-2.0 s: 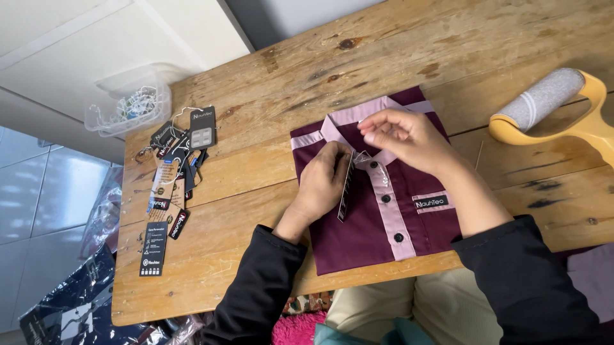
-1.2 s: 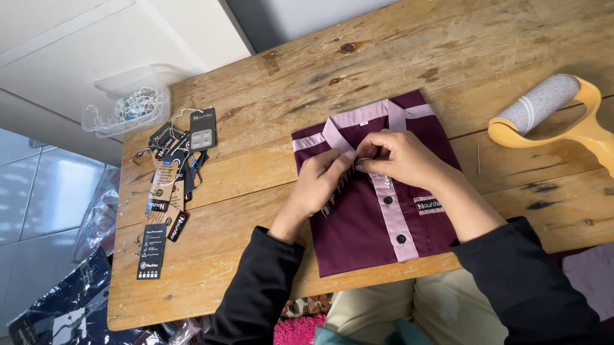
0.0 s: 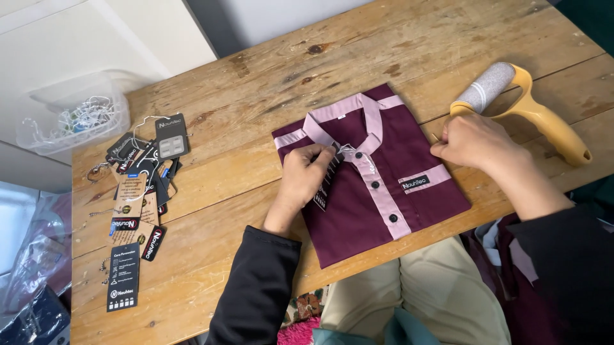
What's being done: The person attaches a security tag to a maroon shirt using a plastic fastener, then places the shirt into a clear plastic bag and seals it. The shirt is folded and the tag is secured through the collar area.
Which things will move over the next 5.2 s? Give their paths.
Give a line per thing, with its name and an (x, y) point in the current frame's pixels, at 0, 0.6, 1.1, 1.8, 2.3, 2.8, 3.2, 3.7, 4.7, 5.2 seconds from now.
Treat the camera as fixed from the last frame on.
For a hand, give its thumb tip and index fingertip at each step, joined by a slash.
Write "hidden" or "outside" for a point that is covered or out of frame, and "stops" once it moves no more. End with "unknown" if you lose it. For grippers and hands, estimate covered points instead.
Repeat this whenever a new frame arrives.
black hang tag with white string: (325, 184) (327, 184) (326, 185) (346, 186) (348, 185) (345, 176) (358, 178) (351, 169) (368, 185) (361, 176)
thin wooden toothpick: (436, 139) (355, 148) (342, 150) hidden hidden hidden hidden hidden hidden hidden
left hand: (332, 149)/(333, 167) (327, 153)/(334, 160) (326, 153)/(333, 163) (334, 159)/(338, 154) (341, 162)/(341, 158) (327, 154)/(327, 155) (341, 155)/(342, 156) (327, 150)/(325, 138) (344, 164)/(346, 157) (336, 155)/(339, 153)
right hand: (432, 149)/(457, 158) (365, 155)/(355, 143) (349, 154)/(346, 155) (350, 158)/(345, 158) (361, 163)/(354, 142) (355, 166)/(354, 153) (369, 163)/(354, 127) (365, 165)/(359, 157) (371, 162)/(368, 157) (366, 154)/(368, 154)

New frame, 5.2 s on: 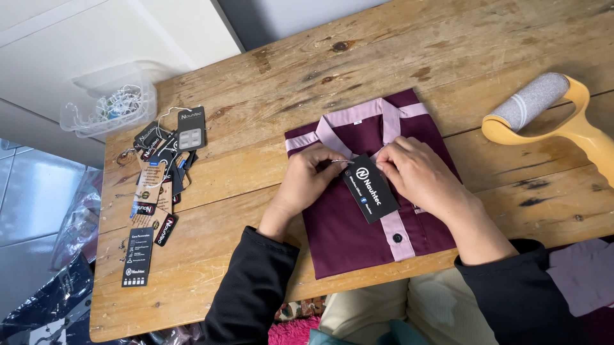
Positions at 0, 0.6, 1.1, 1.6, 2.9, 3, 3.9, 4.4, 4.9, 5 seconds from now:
black hang tag with white string: (370, 189) (370, 187) (370, 189) (372, 189) (378, 196) (378, 197) (375, 199) (358, 197) (365, 194) (364, 194)
left hand: (346, 164)/(349, 162) (340, 160)/(344, 155) (301, 144)/(287, 121) (344, 163)/(345, 161) (371, 160)/(373, 151) (372, 164)/(373, 153) (368, 163)/(372, 159) (371, 160)/(370, 160) (372, 156)/(369, 153) (373, 158)/(369, 154)
right hand: (379, 166)/(381, 166) (384, 144)/(379, 140) (380, 160)/(371, 165) (383, 155)/(375, 151) (382, 141)/(378, 139) (380, 144)/(377, 143) (375, 159)/(369, 149) (391, 144)/(385, 144) (392, 182)/(384, 182) (390, 188)/(384, 189)

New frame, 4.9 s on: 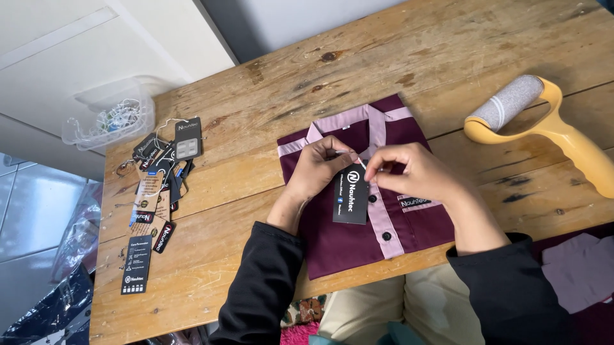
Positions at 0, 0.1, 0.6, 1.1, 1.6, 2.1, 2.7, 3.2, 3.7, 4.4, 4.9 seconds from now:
left hand: (358, 157)/(354, 155) (359, 160)/(355, 156) (356, 163)/(357, 157) (353, 163)/(357, 166) (356, 160)/(362, 165) (356, 161)/(358, 164) (361, 166)/(360, 163) (361, 164)/(354, 158) (366, 166)/(366, 159) stops
right hand: (376, 181)/(368, 181) (375, 187)/(369, 188) (360, 167)/(355, 150) (363, 161)/(355, 153) (360, 162)/(357, 155) (363, 162)/(367, 159) (381, 158)/(387, 157) (371, 161)/(375, 155) (368, 159)/(377, 154) (370, 166)/(366, 150) (373, 172)/(367, 154)

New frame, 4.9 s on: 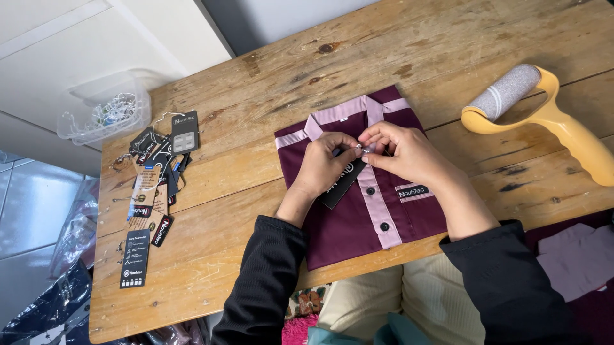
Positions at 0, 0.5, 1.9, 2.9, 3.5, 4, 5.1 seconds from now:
black hang tag with white string: (342, 183) (343, 183) (356, 171) (349, 180) (348, 180) (339, 177) (340, 188)
left hand: (359, 152)/(359, 150) (360, 153)/(359, 149) (352, 153)/(356, 152) (358, 151)/(358, 152) (351, 163)/(349, 163) (358, 200)/(332, 129) (369, 248)/(347, 202)
right hand: (371, 162)/(365, 144) (369, 161)/(365, 150) (362, 158)/(367, 146) (364, 152)/(362, 148) (368, 147)/(372, 143) (387, 126)/(384, 113) (375, 141)/(372, 119)

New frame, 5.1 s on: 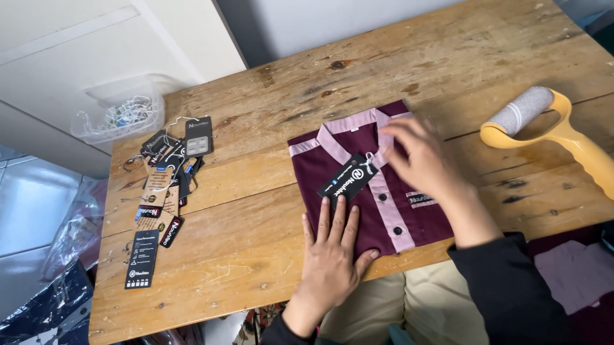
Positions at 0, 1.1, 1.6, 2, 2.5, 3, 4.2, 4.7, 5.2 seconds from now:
folded maroon shirt with pink trim: (372, 184) (372, 184) (372, 184) (372, 184) (372, 184) (372, 184) (372, 184) (347, 175) (343, 187)
clear plastic bag: hidden outside outside outside (273, 266) (365, 166) (302, 238) (293, 228) (337, 173)
left hand: (378, 251)/(357, 207) outside outside outside (211, 293)/(183, 295) (298, 171)/(289, 142) (275, 281)/(246, 232) (316, 292)/(289, 224) (346, 242)/(344, 185)

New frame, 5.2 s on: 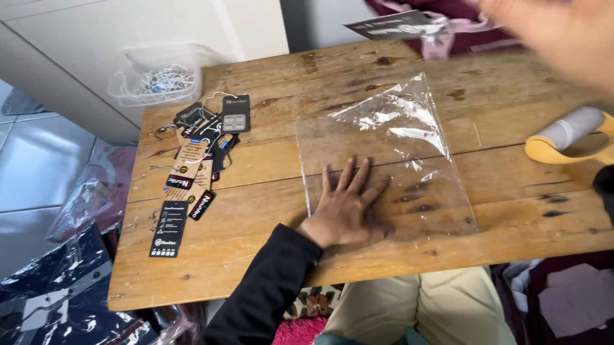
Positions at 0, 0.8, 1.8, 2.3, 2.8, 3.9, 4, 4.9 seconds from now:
folded maroon shirt with pink trim: (405, 179) (395, 195) (396, 169) (552, 179) hidden (444, 289) (456, 267) (460, 218)
black hang tag with white string: hidden hidden hidden (519, 256) hidden hidden hidden (475, 310)
clear plastic bag: (384, 168) (391, 206) (391, 206) (377, 193) (324, 176) (429, 172) (445, 157) (454, 165)
left hand: (388, 235)/(389, 179) (344, 226)/(327, 180) (395, 234)/(365, 160) (408, 278)/(408, 253) (392, 256)/(402, 241) (434, 248)/(441, 236) (434, 245)/(444, 232) (520, 281)/(526, 272)

